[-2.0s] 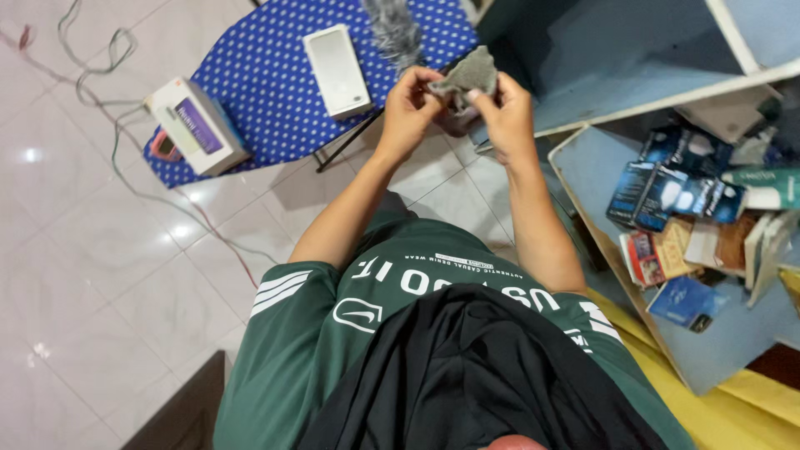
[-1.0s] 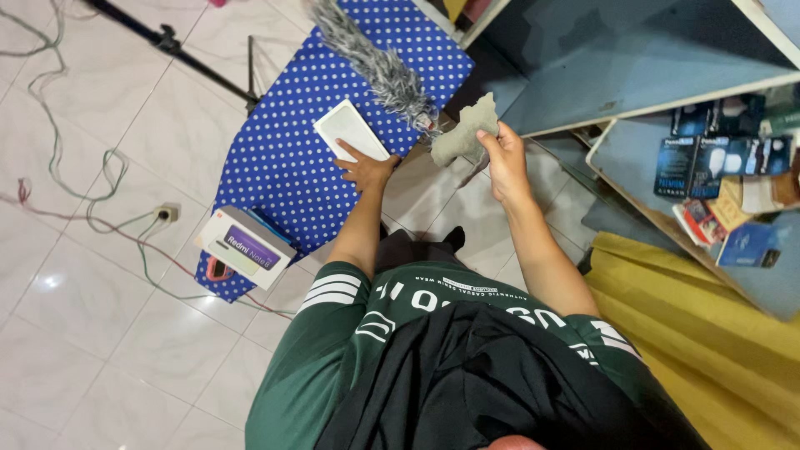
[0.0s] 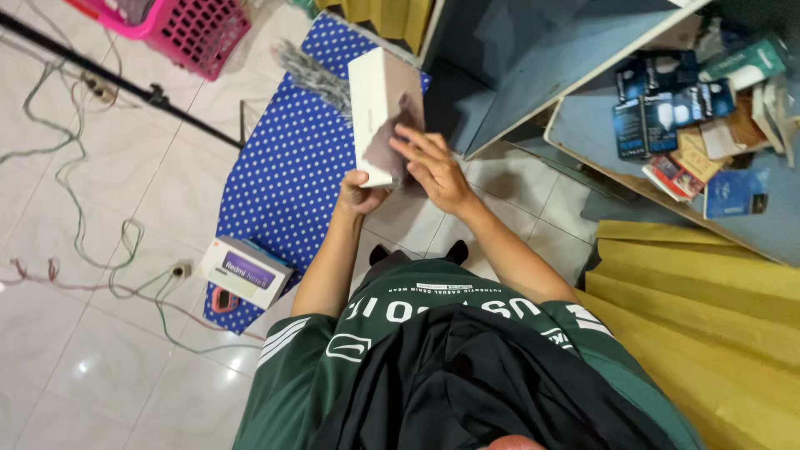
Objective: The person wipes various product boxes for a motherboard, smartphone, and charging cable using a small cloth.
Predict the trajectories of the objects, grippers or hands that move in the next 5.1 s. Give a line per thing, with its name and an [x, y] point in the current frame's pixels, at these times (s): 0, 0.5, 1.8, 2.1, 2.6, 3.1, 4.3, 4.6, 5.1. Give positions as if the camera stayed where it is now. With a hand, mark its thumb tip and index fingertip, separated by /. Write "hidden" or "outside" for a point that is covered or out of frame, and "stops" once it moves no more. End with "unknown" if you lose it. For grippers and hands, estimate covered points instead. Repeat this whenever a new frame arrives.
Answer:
small mauve and grey cloth: [390, 144] [497, 129] hidden hidden [764, 224] [748, 211] outside [756, 172] [769, 197]
white iPhone box: [384, 112] [512, 105] [782, 222] [734, 198] [766, 207] [788, 216] [787, 234] outside [767, 190]
left hand: [362, 176]/[388, 146] [445, 135]/[478, 122] [692, 254]/[714, 159] [675, 192]/[679, 172] [701, 192]/[701, 150] [717, 208]/[710, 126] [694, 251]/[724, 173] [717, 210]/[704, 125] [708, 184]/[679, 115]
right hand: [406, 165]/[392, 142] [476, 186]/[477, 145] [727, 218]/[746, 174] [731, 213]/[706, 182] [751, 270]/[795, 209] [717, 237]/[794, 200] outside [681, 212]/[734, 176] [754, 212]/outside

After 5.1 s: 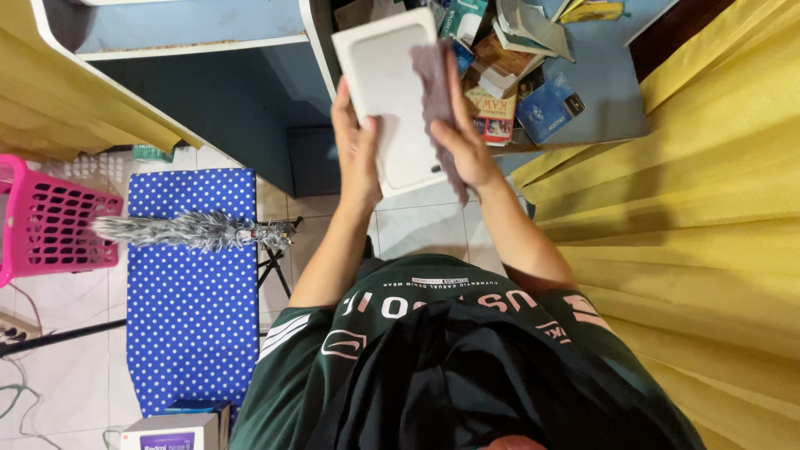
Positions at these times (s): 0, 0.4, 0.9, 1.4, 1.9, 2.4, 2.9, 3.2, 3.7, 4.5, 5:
small mauve and grey cloth: [436, 106] [455, 104] [400, 129] [424, 112] [436, 38] [454, 95] [439, 138] [450, 104] [439, 100] [446, 129] [406, 128]
white iPhone box: [394, 103] [410, 112] [371, 90] [366, 80] [429, 126] [395, 103] [414, 126] [410, 123] [403, 136] [376, 109] [403, 166]
left hand: [379, 120]/[348, 78] [393, 127]/[374, 85] [347, 110]/[390, 94] [360, 116]/[329, 96] [416, 139]/[376, 87] [364, 118]/[352, 85] [382, 134]/[388, 93] [408, 147]/[395, 98] [397, 149]/[401, 113] [392, 135]/[354, 100] [422, 167]/[391, 119]
right hand: [430, 124]/[448, 56] [441, 108]/[457, 49] [396, 195]/[388, 152] [415, 149]/[417, 104] [432, 90]/[442, 30] [449, 135]/[443, 84] [423, 167]/[450, 96] [442, 133]/[441, 74] [428, 113]/[439, 52] [451, 128]/[445, 109] [420, 157]/[405, 102]

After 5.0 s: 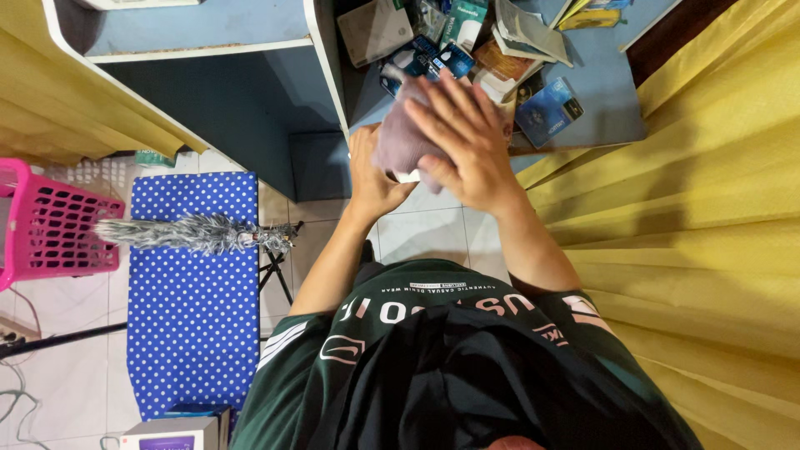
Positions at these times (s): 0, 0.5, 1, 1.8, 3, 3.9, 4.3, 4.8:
small mauve and grey cloth: [406, 131] [450, 130] [498, 98] [485, 101] outside outside [273, 1] outside
white iPhone box: [402, 169] [372, 108] [404, 96] [418, 112] outside outside stops
left hand: [422, 171]/[391, 122] [413, 156]/[390, 125] [349, 157]/[369, 111] [357, 160]/[389, 136] [187, 37]/outside [172, 9]/outside [164, 19]/outside [163, 15]/outside
right hand: [419, 160]/[405, 105] [467, 134]/[452, 109] [471, 139]/[459, 133] [462, 117]/[444, 95] outside outside outside outside

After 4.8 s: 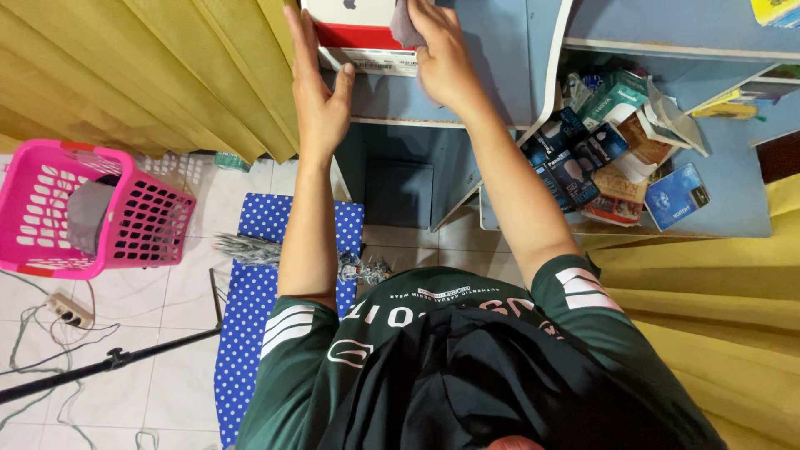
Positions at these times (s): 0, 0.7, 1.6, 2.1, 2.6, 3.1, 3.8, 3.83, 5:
small mauve and grey cloth: [405, 22] [415, 94] [378, 189] [358, 216] [348, 220] [314, 230] [395, 152] [405, 147] [592, 139]
Redmi Note 8 box: [213, 442] [213, 442] [213, 442] [276, 375] [286, 342] [338, 231] [394, 208] [399, 205] [486, 191]
left hand: [350, 67]/[287, 16] [367, 167]/[331, 119] [292, 300]/[248, 290] [295, 346]/[235, 357] [290, 332]/[236, 354] [307, 275]/[326, 250] [368, 234]/[388, 201] [372, 230]/[394, 200] [527, 223]/[531, 160]
right hand: [426, 46]/outside [429, 119]/[423, 83] [393, 205]/[382, 182] [377, 227]/[362, 207] [366, 230]/[352, 212] [338, 259]/[313, 228] [415, 211]/[393, 152] [420, 207]/[401, 149] [602, 175]/[619, 116]

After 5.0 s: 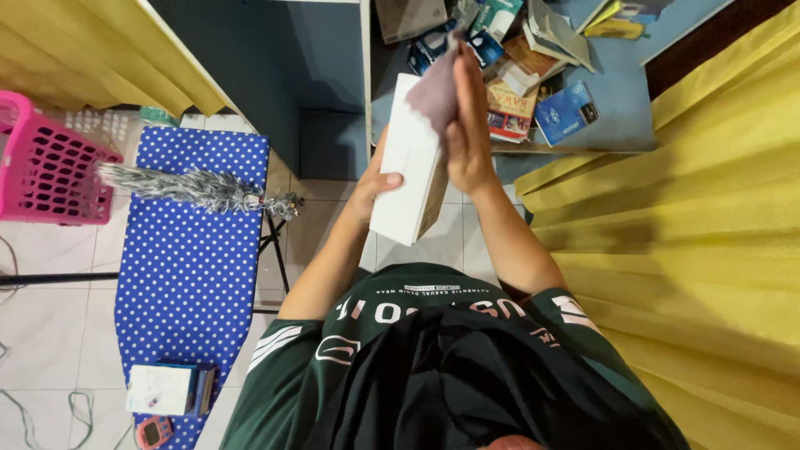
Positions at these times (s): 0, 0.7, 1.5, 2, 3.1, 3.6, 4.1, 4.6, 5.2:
small mauve and grey cloth: [438, 87] [486, 66] [432, 101] [444, 84] [423, 72] [424, 84] [457, 47] [453, 136] [424, 86]
Redmi Note 8 box: [410, 160] [439, 124] [402, 71] [416, 71] [417, 108] [399, 54] [410, 85] [387, 75] [395, 87]
left hand: [395, 181]/[408, 118] [437, 160]/[420, 90] [381, 75]/[394, 52] [402, 93]/[383, 28] [438, 145]/[404, 69] [391, 95]/[358, 32] [394, 97]/[388, 44] [347, 98]/[358, 56] [378, 109]/[413, 88]
right hand: [452, 126]/[460, 62] [461, 118]/[446, 86] [423, 173]/[437, 101] [463, 124]/[484, 59] [416, 70]/[415, 41] [424, 108]/[447, 60] [451, 77]/[491, 10] [443, 135]/[429, 98] [415, 117]/[430, 44]

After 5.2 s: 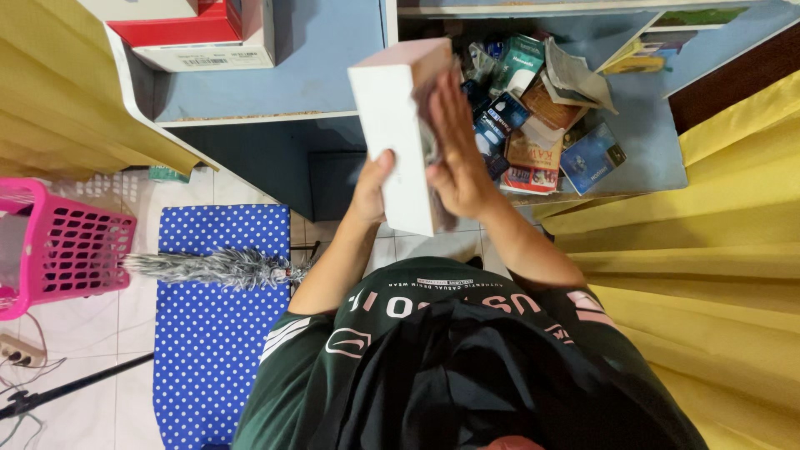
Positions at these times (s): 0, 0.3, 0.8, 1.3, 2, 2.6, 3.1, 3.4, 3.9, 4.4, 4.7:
small mauve and grey cloth: [431, 131] [446, 102] [399, 60] [401, 129] [429, 108] [403, 119] [434, 102] [393, 116] [422, 90] [446, 120] [445, 152]
Redmi Note 8 box: [402, 135] [416, 137] [410, 143] [383, 104] [402, 144] [346, 109] [367, 106] [376, 100] [420, 164] [392, 132] [382, 123]
left hand: [385, 153]/[416, 127] [412, 152]/[389, 90] [398, 142]/[369, 85] [344, 127]/[390, 101] [387, 150]/[422, 129] [304, 131]/[343, 90] [321, 129]/[364, 91] [353, 131]/[386, 104] [421, 180]/[415, 113] [362, 158]/[391, 114] [337, 135]/[374, 96]
right hand: [425, 161]/[433, 93] [434, 133]/[444, 62] [395, 135]/[396, 58] [399, 198]/[379, 179] [428, 120]/[427, 43] [389, 191]/[392, 150] [456, 112]/[432, 88] [403, 185]/[393, 125] [417, 132]/[409, 109] [451, 112]/[441, 70] [429, 149]/[424, 97]

